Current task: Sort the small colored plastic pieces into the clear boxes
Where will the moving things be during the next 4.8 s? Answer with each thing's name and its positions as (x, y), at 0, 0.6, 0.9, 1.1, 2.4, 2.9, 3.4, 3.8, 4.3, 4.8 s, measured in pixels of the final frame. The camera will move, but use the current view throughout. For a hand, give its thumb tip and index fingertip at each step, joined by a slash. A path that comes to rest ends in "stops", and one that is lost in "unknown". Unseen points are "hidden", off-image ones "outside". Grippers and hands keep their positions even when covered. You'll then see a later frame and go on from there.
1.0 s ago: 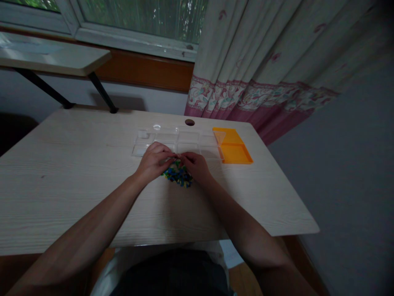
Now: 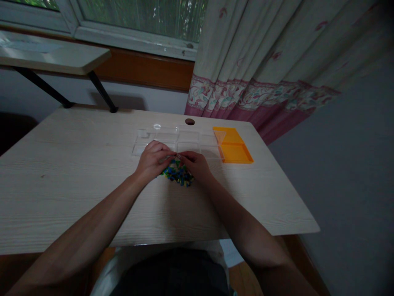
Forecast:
pile of small colored plastic pieces: (177, 173) (177, 173) (177, 173) (177, 173) (177, 173) (177, 173) (174, 171) (171, 169) (169, 168) (172, 167)
left hand: (173, 157)/(176, 154) (173, 158)/(177, 154) (173, 158)/(176, 154) (173, 157)/(176, 154) (166, 149)/(167, 151) stops
right hand: (178, 156)/(176, 157) (178, 157)/(176, 156) (178, 157)/(176, 156) (178, 157)/(176, 156) (181, 152)/(177, 153) (183, 152)/(179, 153) (183, 189)/(182, 198) (178, 178)/(173, 182) (177, 171)/(173, 175) (174, 192)/(164, 191)

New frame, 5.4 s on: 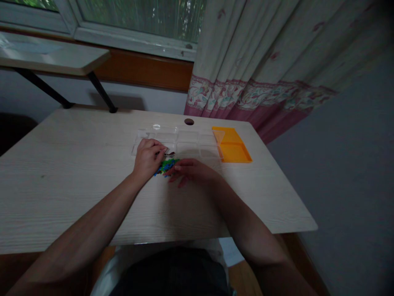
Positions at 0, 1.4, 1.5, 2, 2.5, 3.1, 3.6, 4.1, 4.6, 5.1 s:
left hand: (166, 149)/(167, 150) (166, 150)/(167, 150) (166, 150)/(167, 150) (167, 150)/(168, 151) (174, 159)/(177, 157) stops
right hand: (177, 169)/(170, 171) (186, 166)/(184, 165) (186, 166)/(184, 165) (187, 166)/(182, 164) (182, 163)/(179, 163) (181, 161)/(178, 160) stops

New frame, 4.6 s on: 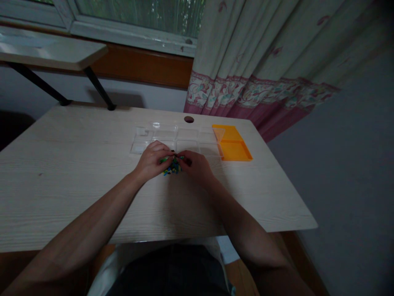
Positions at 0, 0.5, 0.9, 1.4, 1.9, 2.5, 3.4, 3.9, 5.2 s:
small black plastic piece: hidden hidden hidden (173, 152) (166, 144) (165, 148) hidden hidden hidden
left hand: (174, 158)/(176, 156) (174, 158)/(176, 156) (175, 157)/(175, 154) (174, 156)/(173, 155) (165, 145)/(163, 145) (161, 147)/(162, 148) (162, 148)/(162, 149) (162, 147)/(163, 149) (167, 152)/(173, 151)

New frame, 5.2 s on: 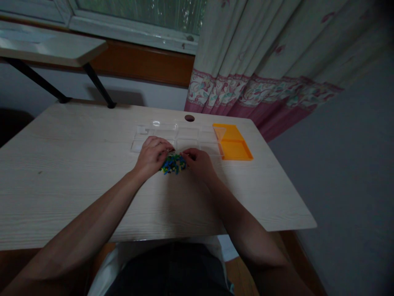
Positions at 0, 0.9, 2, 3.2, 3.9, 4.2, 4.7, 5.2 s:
left hand: (167, 151)/(173, 150) (160, 147)/(168, 146) (161, 148)/(168, 146) (176, 158)/(177, 152) stops
right hand: (182, 154)/(181, 156) (176, 162)/(171, 156) (177, 162)/(174, 160) (179, 154)/(177, 157) stops

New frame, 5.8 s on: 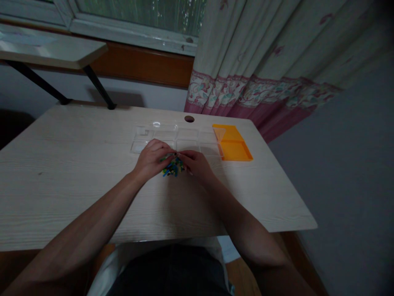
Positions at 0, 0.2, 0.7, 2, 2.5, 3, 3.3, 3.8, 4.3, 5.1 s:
left hand: (173, 157)/(176, 153) (174, 157)/(176, 152) (173, 156)/(176, 152) (162, 145)/(161, 145) (162, 145)/(161, 145) (161, 144)/(159, 144) (159, 143)/(159, 143) (159, 143)/(159, 144) (159, 143)/(159, 144) (162, 144)/(163, 144)
right hand: (178, 154)/(176, 157) (178, 153)/(175, 157) (178, 153)/(176, 157) (180, 158)/(179, 157) (179, 165)/(175, 161) (178, 165)/(174, 163) (178, 165)/(176, 163) (178, 164)/(176, 163) (179, 163)/(177, 163) (180, 159)/(178, 160)

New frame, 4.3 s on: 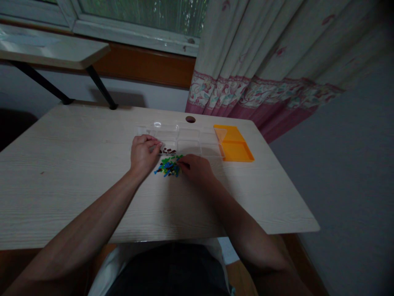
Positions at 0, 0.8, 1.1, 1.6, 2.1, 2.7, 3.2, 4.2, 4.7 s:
left hand: (160, 143)/(160, 144) (163, 145)/(164, 145) (171, 154)/(175, 150) (175, 159)/(179, 154) (175, 158)/(178, 155) (175, 158)/(178, 155) (171, 152)/(174, 150) (164, 145)/(165, 146) (163, 146)/(165, 147)
right hand: (179, 164)/(177, 163) (181, 160)/(179, 160) (181, 158)/(179, 158) (181, 156)/(179, 158) stops

